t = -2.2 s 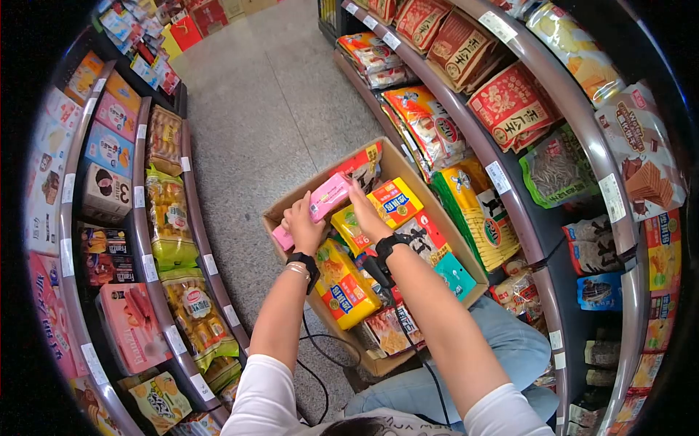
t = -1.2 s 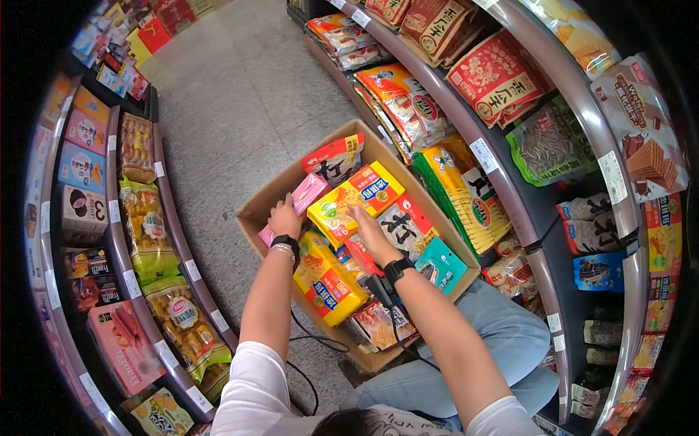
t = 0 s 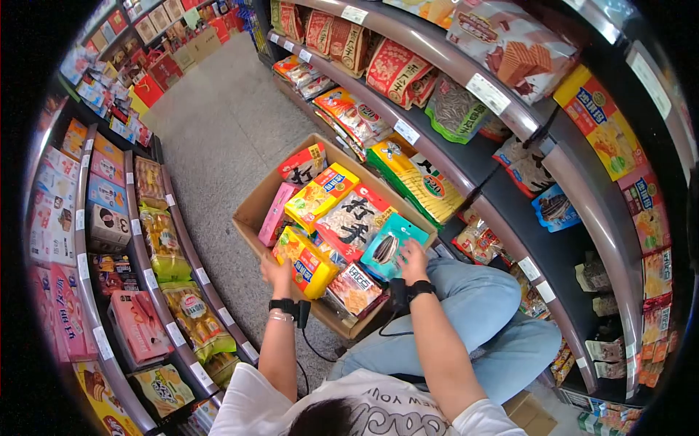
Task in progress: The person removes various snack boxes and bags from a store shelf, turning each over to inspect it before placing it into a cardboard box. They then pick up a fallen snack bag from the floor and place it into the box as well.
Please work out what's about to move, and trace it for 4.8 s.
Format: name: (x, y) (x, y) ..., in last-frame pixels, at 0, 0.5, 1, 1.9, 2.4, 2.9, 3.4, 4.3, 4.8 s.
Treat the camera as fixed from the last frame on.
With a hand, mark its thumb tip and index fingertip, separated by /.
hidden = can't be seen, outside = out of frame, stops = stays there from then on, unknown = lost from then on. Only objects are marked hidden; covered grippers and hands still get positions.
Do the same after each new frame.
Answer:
cardboard box filled with snacks: (333, 234) (332, 235) (335, 222) (434, 272) stops
empty cardboard box: (529, 416) (529, 416) (529, 416) (529, 416) (529, 416) (511, 434) outside outside outside
left hand: (283, 260)/(269, 250) (304, 287)/(285, 273) (299, 264)/(283, 252) (593, 355)/(595, 345) (541, 420)/(543, 413) (543, 401)/(554, 391) (532, 411)/(538, 405) outside/(524, 432) (539, 429)/(538, 428)
right hand: (411, 241)/(409, 238) (399, 264)/(400, 264) (392, 260)/(394, 263) (594, 385)/(597, 370) outside outside outside outside outside

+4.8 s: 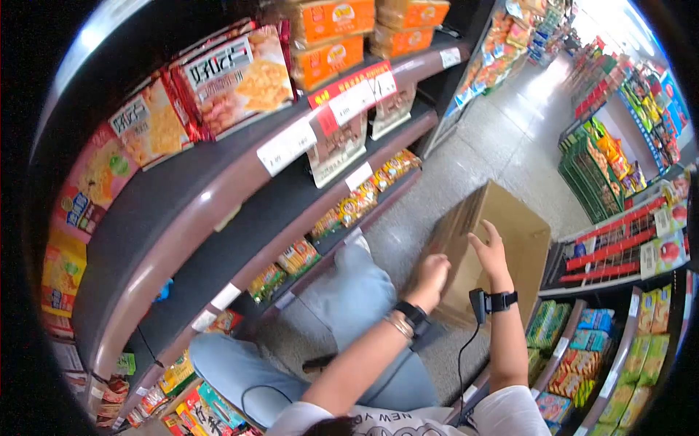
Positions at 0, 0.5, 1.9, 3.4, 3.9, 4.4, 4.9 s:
empty cardboard box: (486, 259) (492, 256) (503, 241) stops
red and yellow snack bag: (357, 204) (357, 204) (359, 201) (352, 212) (358, 214) (370, 213) (394, 221)
left hand: (447, 263)/(446, 258) (444, 211)/(444, 208) (354, 219)/(353, 217) (340, 223)/(341, 223) (344, 229)/(340, 229) (353, 239)/(356, 239) (390, 230)/(391, 223)
right hand: (472, 237)/(484, 221) (464, 237)/(460, 228) (373, 205)/(371, 204) (370, 209)/(368, 213) (382, 220)/(381, 220) (394, 222)/(405, 221) (426, 252)/(429, 232)

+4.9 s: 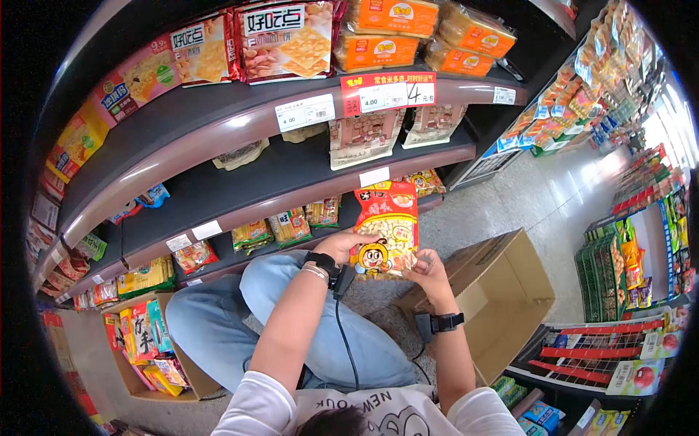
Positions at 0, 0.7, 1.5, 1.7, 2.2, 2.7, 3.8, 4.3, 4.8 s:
cardboard box filled with snacks: (151, 349) (151, 349) (151, 349) (151, 349) (151, 349) (151, 349) (148, 355) (155, 361) (157, 364)
red and yellow snack bag: (386, 229) (400, 238) (412, 221) (373, 215) (340, 220) (123, 326) (139, 286) (147, 306) (152, 311)
left hand: (379, 236)/(385, 231) (383, 253)/(388, 242) (391, 255)/(388, 228) (379, 239)/(376, 222) (326, 234)/(333, 215) (131, 359)/(132, 326) (183, 345)/(178, 349) (183, 354)/(185, 351) (183, 359)/(185, 359)
right hand: (404, 272)/(416, 255) (405, 266)/(409, 250) (392, 251)/(399, 240) (369, 272)/(371, 248) (378, 268)/(394, 230) (170, 347)/(157, 295) (163, 308)/(164, 273) (174, 322)/(171, 290) (179, 325)/(177, 295)

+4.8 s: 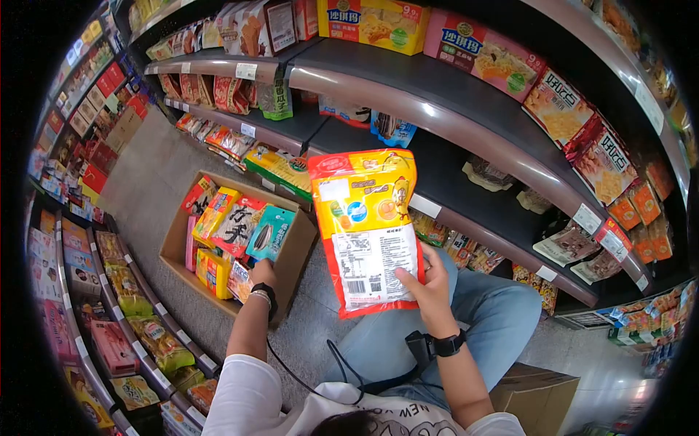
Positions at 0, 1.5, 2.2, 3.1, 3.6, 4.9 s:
cardboard box filled with snacks: (237, 245) (245, 259) (257, 270) stops
red and yellow snack bag: (366, 232) (346, 222) (269, 264) (282, 261) (285, 261) (298, 268)
left hand: (272, 266)/(272, 266) (286, 295)/(287, 292) (277, 267)/(299, 260) (275, 272)/(260, 256) (302, 280)/(293, 261) (308, 306)/(291, 269)
right hand: (399, 271)/(411, 245) (382, 253)/(387, 230) (300, 277)/(290, 277) (289, 289)/(294, 279) (301, 285)/(304, 281) (482, 263)/(470, 249)

